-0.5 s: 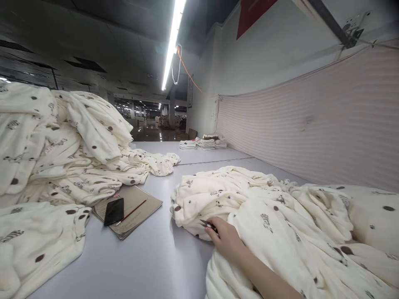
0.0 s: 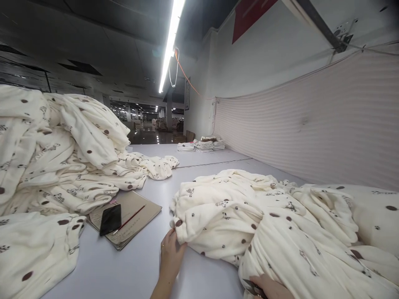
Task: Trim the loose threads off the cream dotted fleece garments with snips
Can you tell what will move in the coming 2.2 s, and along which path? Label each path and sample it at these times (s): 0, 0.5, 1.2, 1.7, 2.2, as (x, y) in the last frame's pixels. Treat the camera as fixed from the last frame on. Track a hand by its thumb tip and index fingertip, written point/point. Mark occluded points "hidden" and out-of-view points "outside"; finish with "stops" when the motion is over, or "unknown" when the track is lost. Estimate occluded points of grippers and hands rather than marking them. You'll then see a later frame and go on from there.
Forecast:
black thread snips: (227, 254) (248, 284) (216, 268) (234, 244) (240, 268)
cream dotted fleece garment: (212, 226) (214, 242) (226, 239) (217, 239) (221, 256)
left hand: (186, 241)/(181, 230) (182, 243)/(189, 237) (207, 243)/(216, 251) (249, 266)/(246, 254) (208, 288)/(210, 294)

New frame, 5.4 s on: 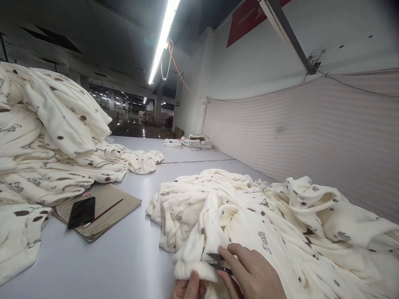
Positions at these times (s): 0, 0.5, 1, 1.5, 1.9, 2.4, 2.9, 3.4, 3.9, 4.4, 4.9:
black thread snips: (219, 262) (222, 252) (204, 225) (196, 223) (184, 224) (195, 226) (202, 251) (199, 244) (198, 248) stops
cream dotted fleece garment: (209, 241) (210, 249) (220, 265) hidden hidden hidden hidden hidden hidden hidden hidden
cream dotted fleece garment: (181, 218) (181, 218) (184, 225) (188, 222) (186, 219) (184, 226) (192, 232) (191, 227) (193, 231) stops
right hand: (224, 266)/(220, 250) (219, 251)/(213, 243) (201, 225)/(200, 225) (195, 225)/(194, 223) (192, 226)/(187, 220) (201, 232)/(199, 228) (213, 252)/(205, 248) (199, 249)/(197, 246) (197, 254)/(196, 255) stops

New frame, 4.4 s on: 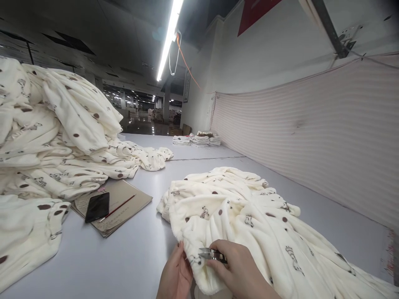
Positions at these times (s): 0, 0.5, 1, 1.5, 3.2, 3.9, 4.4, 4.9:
black thread snips: (213, 254) (214, 257) (212, 264) (229, 247) (213, 234) (218, 250) (197, 214) (206, 219)
cream dotted fleece garment: (206, 235) (207, 235) (206, 230) (210, 234) (216, 257) (221, 246) hidden hidden
cream dotted fleece garment: hidden hidden hidden hidden (189, 203) (189, 203) (193, 210) (207, 233)
left hand: (187, 239)/(190, 230) (192, 239)/(193, 227) (190, 241)/(184, 224) (200, 240)/(187, 223) (196, 269)/(202, 271) (203, 266)/(199, 246) unknown
right hand: (214, 261)/(212, 259) (213, 258)/(211, 260) (220, 275)/(215, 268) (224, 258)/(228, 255) (212, 237)/(216, 240) (216, 252)/(212, 247) (194, 215)/(196, 217) (204, 220)/(203, 219)

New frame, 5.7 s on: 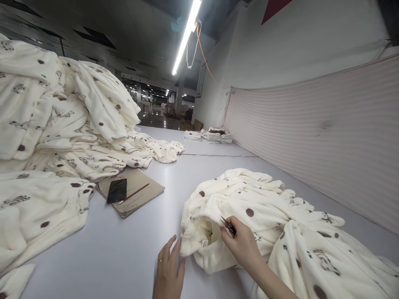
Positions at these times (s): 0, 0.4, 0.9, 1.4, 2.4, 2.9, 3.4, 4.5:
black thread snips: (229, 227) (237, 227) (223, 242) (248, 238) (251, 273) (231, 260) (241, 280) (261, 297)
cream dotted fleece garment: (218, 233) (225, 239) (225, 239) (228, 249) (253, 265) (255, 287) (256, 295) (263, 280)
left hand: (184, 257)/(182, 243) (198, 236)/(204, 229) (200, 240)/(209, 230) unknown
right hand: (225, 229)/(228, 233) (237, 229)/(233, 223) (223, 244)/(217, 240) (253, 246)/(244, 242) (254, 275)/(245, 277) (228, 285)/(224, 258) (249, 284)/(243, 280) outside/(255, 293)

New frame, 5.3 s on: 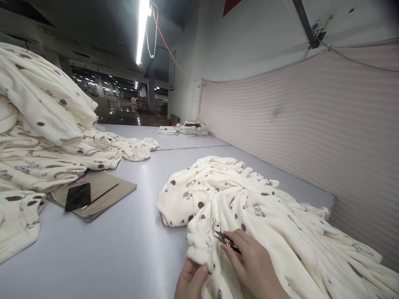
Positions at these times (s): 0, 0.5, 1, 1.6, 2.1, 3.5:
black thread snips: (226, 241) (206, 211) (211, 197) (195, 198) (187, 203) (198, 191)
cream dotted fleece garment: (224, 237) (227, 202) stops
cream dotted fleece garment: (184, 198) (185, 199) (187, 204) (189, 199) (190, 194) (186, 207)
right hand: (225, 245)/(220, 238) (203, 215)/(203, 217) (209, 198)/(208, 196) (196, 200)/(194, 199) (184, 206)/(185, 201) (198, 194)/(198, 194)

